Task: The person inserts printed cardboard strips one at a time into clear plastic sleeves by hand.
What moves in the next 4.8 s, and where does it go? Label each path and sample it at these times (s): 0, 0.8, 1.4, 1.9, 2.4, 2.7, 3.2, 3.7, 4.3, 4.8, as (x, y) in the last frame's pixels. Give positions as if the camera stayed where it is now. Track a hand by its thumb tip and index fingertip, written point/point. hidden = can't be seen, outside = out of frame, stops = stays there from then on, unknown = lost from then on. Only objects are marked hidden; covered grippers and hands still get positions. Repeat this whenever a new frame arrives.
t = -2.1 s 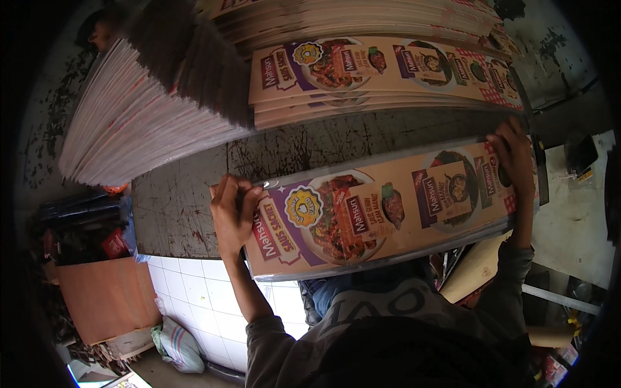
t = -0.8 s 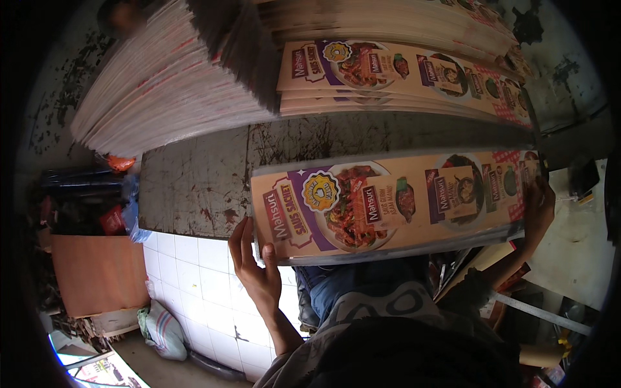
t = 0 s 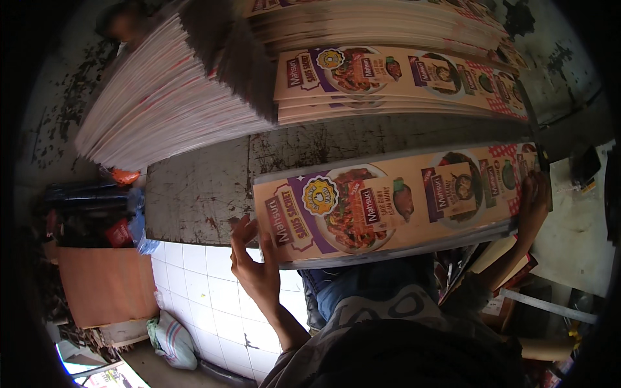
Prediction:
printed cardboard strip in clear sleeve: (403, 204) (403, 203) (404, 203) (404, 203) (409, 196) (414, 215) (430, 71) (414, 75) hidden hidden
bundle of sleeved printed strips: (403, 82) (403, 82) (403, 82) (403, 82) (403, 82) (403, 82) (403, 82) (403, 82) (411, 74) (424, 77)
left hand: (263, 233)/(249, 220) (262, 245)/(249, 232) (265, 256)/(252, 245) (254, 256)/(243, 244) (260, 284)/(237, 240) (253, 297)/(222, 259) (300, 137)/(310, 148) (313, 128)/(301, 94) (315, 117)/(294, 75) (295, 94)/(240, 67)
right hand: (530, 179)/(534, 172) (530, 180)/(533, 173) (531, 182)/(533, 176) (532, 185)/(534, 178) (541, 178)/(544, 170) (544, 162)/(548, 148) (538, 84)/(537, 81) (511, 73)/(518, 90) (527, 59)/(518, 70) (555, 78)/(554, 70)

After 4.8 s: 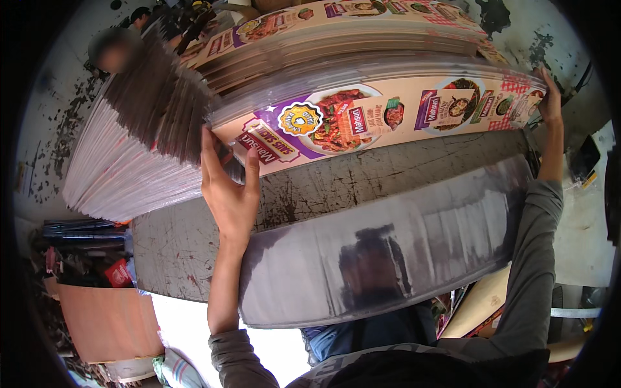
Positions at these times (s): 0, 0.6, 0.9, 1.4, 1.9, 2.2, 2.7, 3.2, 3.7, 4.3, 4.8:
bundle of sleeved printed strips: (388, 109) (389, 116) (393, 119) (400, 124) (402, 127) (395, 125) (390, 125) (392, 121) (386, 118) (389, 122) (382, 117)
left hand: (251, 149)/(191, 128) (230, 157)/(222, 157) (232, 162)/(218, 147) (252, 152)/(239, 138) (243, 149)/(236, 132) (234, 150)/(228, 136) (231, 145)/(231, 136) (213, 140)/(218, 128) (253, 157)/(238, 138) (259, 184)/(250, 167) (212, 231)/(205, 207)
right hand: (539, 71)/(536, 62) (541, 77)/(522, 76) (560, 84)/(550, 79) (543, 90)/(537, 83) (553, 82)/(542, 77) (550, 77)/(542, 72) (551, 72)/(545, 65) (549, 74)/(542, 69) (530, 103)/(525, 92) (521, 118)/(520, 106) (518, 108)/(508, 92)

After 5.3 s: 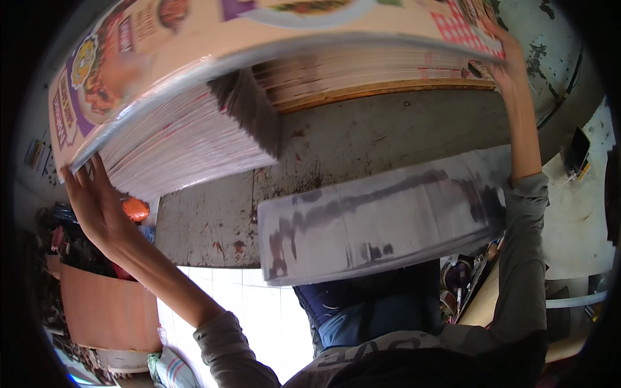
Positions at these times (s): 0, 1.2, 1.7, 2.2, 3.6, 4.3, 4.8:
bundle of sleeved printed strips: (243, 24) (159, 57) (144, 67) (170, 67) hidden hidden hidden
clear plastic sleeve: (393, 218) (393, 218) (393, 218) (393, 218) (406, 217) (398, 210) (398, 210)
left hand: (70, 169)/(81, 143) (98, 128)/(93, 124) (92, 122)/(89, 126) (152, 159)/(153, 146) (272, 206)/(268, 189) (198, 281)/(175, 281) (201, 303)/(186, 307)
right hand: (489, 20)/(472, 16) (199, 19)/(217, 27) (193, 31)/(219, 36) (275, 43)/(302, 63) (525, 156)/(533, 148) (403, 47)/(411, 31) (406, 45)/(414, 30)

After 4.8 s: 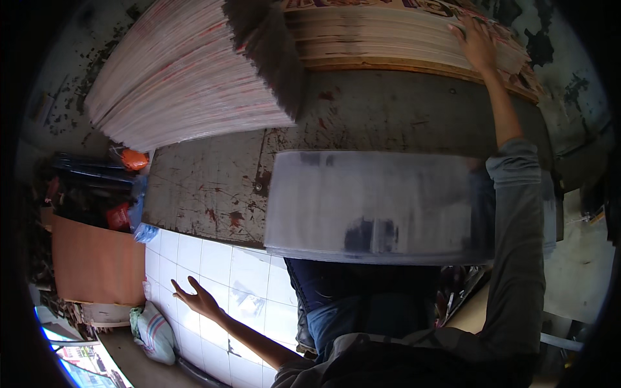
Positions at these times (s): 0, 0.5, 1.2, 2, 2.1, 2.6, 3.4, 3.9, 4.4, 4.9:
printed cardboard strip: hidden hidden hidden hidden hidden (415, 9) (430, 90) (431, 90) (442, 89) (439, 88)
left hand: (185, 276)/(169, 278) (253, 197)/(244, 190) (237, 206)/(234, 203) (181, 249)/(185, 245) (165, 260)/(162, 253) (177, 257)/(174, 244) (337, 191)/(321, 152) (322, 180)/(305, 150) (304, 184)/(313, 171) (304, 175)/(299, 174)
right hand: (451, 29)/(461, 16) (450, 28)/(462, 18) (452, 29)/(469, 16) (451, 27)/(464, 17) (457, 26)/(468, 19) (457, 29)/(468, 26) (484, 97)/(491, 77) (456, 101)/(463, 66) (475, 79)/(487, 75) (466, 81)/(476, 72)

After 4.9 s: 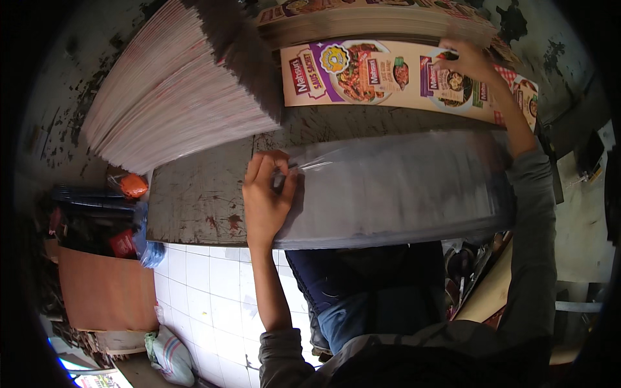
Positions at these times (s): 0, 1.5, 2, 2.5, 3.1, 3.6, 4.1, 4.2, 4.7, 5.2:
printed cardboard strip: (409, 76) (350, 116) (404, 130) stops
clear plastic sleeve: (408, 189) (407, 211) (400, 213) stops
left hand: (290, 174)/(285, 174) (273, 176)/(271, 176) (260, 175)/(256, 169) (254, 174)/(264, 170) (250, 188)/(262, 191) stops
right hand: (434, 64)/(443, 54) (371, 90)/(383, 76) (465, 104)/(476, 97) (467, 110)/(473, 91) (464, 121)/(469, 88) (458, 114)/(463, 85) (457, 113)/(464, 83) (457, 113)/(465, 86) (460, 114)/(468, 85) (459, 115)/(472, 90)

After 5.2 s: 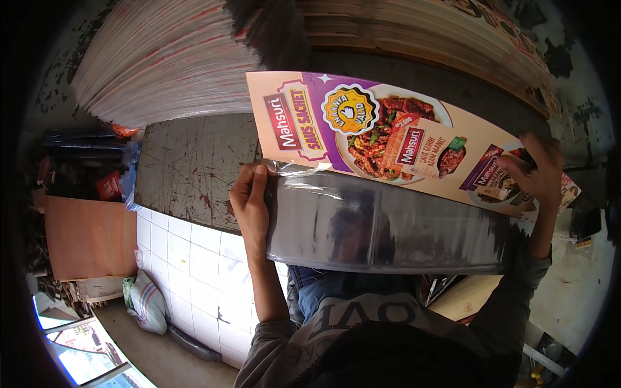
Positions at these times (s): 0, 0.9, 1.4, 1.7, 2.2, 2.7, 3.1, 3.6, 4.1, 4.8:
printed cardboard strip: (441, 153) (442, 157) (446, 161) (437, 160) (430, 168) (427, 168) (433, 173) stops
left hand: (258, 167)/(270, 173) (261, 168)/(272, 169) (262, 166)/(273, 168) (262, 165)/(272, 168) (261, 163)/(273, 168) (263, 161)/(273, 164) (298, 167)/(291, 140) (342, 175)/(335, 123) (340, 170)/(334, 123) (332, 164)/(326, 125)
right hand: (496, 160)/(518, 143) (498, 163)/(517, 144) (502, 165)/(519, 144) (492, 164)/(508, 141) (471, 161)/(481, 143) (468, 163)/(476, 146) (516, 198)/(525, 167) (499, 188)/(516, 155) stops

